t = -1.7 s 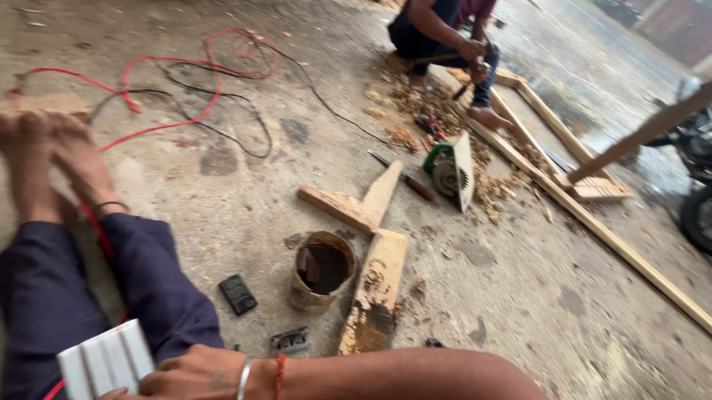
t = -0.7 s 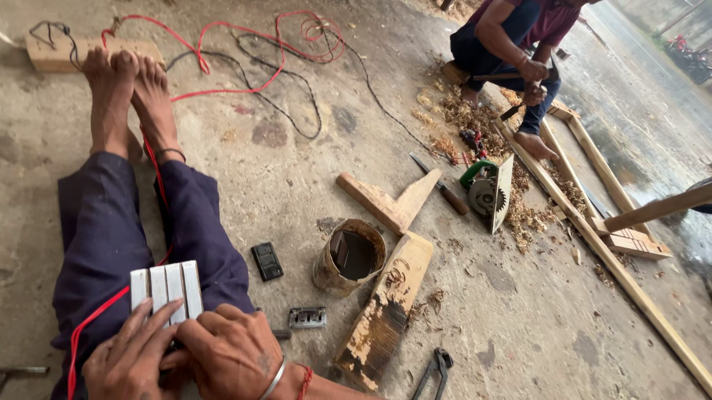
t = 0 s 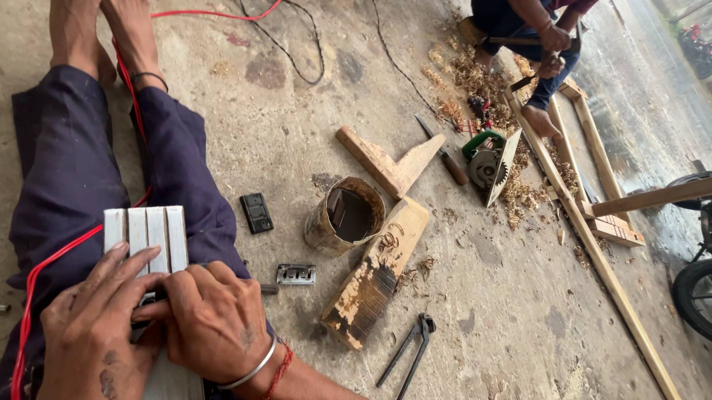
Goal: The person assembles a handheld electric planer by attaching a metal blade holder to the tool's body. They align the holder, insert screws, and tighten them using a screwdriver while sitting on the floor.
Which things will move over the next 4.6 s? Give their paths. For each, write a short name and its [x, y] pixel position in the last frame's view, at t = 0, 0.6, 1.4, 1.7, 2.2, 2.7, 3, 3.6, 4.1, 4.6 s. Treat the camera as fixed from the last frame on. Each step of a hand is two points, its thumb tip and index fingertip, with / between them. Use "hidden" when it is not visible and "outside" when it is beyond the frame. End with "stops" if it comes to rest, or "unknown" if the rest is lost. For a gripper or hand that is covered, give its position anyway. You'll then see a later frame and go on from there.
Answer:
silver and teal electric planer: [156, 322] [158, 330] [158, 326] [158, 331] [157, 348] [161, 345] [151, 349] [159, 338] stops
small thin metal screwdriver: hidden hidden hidden hidden hidden hidden hidden [151, 312] [148, 273] [144, 288]
left hand: [153, 324]/[157, 277] [164, 320]/[156, 275] [152, 326]/[155, 281] [163, 322]/[159, 275] [156, 300]/[139, 274] [127, 300]/[129, 278] [128, 311]/[128, 282] [145, 303]/[137, 286] [160, 302]/[147, 279] [153, 302]/[146, 278]
right hand: [153, 306]/[177, 297] [154, 323]/[166, 296] [155, 306]/[168, 290] [143, 301]/[173, 290] [213, 247]/[201, 244] [158, 298]/[119, 282] [154, 307]/[112, 294] [154, 283]/[150, 241] [132, 284]/[162, 284] [138, 315]/[141, 293]

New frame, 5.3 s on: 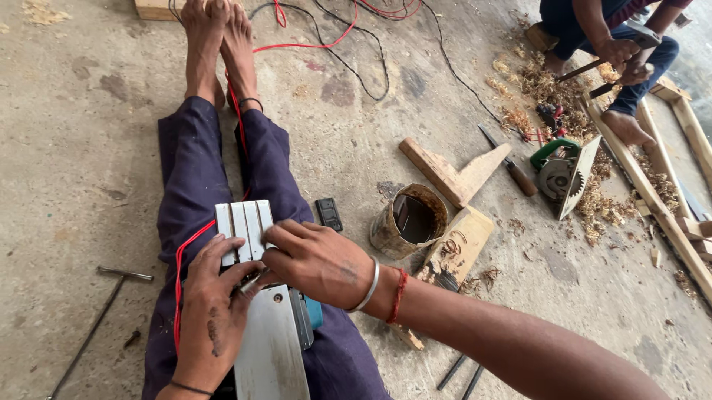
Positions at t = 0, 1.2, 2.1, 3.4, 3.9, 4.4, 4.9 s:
silver and teal electric planer: [264, 309] [258, 315] [263, 316] [269, 299] [271, 295] [268, 301] [263, 299]
small thin metal screwdriver: [251, 282] [249, 276] [251, 281] [258, 272] [261, 269] [260, 274] [252, 277]
left hand: [259, 282]/[256, 263] [245, 286]/[244, 264] [262, 279]/[254, 268] [266, 272]/[259, 260] [266, 267]/[259, 258] [265, 275]/[257, 259] [252, 279]/[247, 257]
right hand: [264, 287]/[273, 264] [261, 284]/[247, 260] [390, 314]/[389, 314] [442, 334]/[437, 329] [602, 156]/[594, 146] [350, 248]/[338, 227] [271, 296]/[256, 267]

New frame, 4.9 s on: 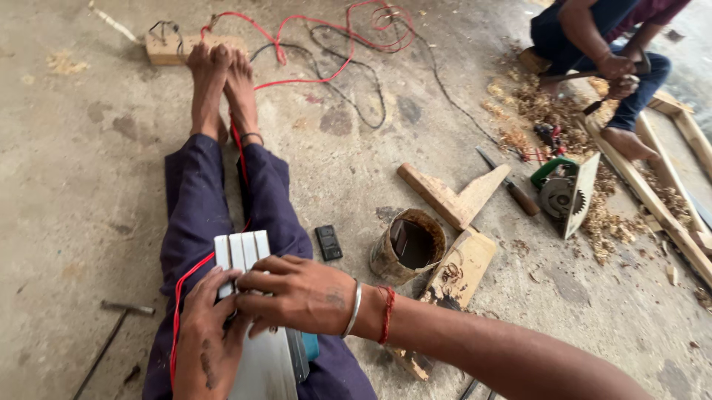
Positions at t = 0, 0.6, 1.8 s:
right hand: [264, 331]/[249, 302] outside [255, 334]/[240, 313]

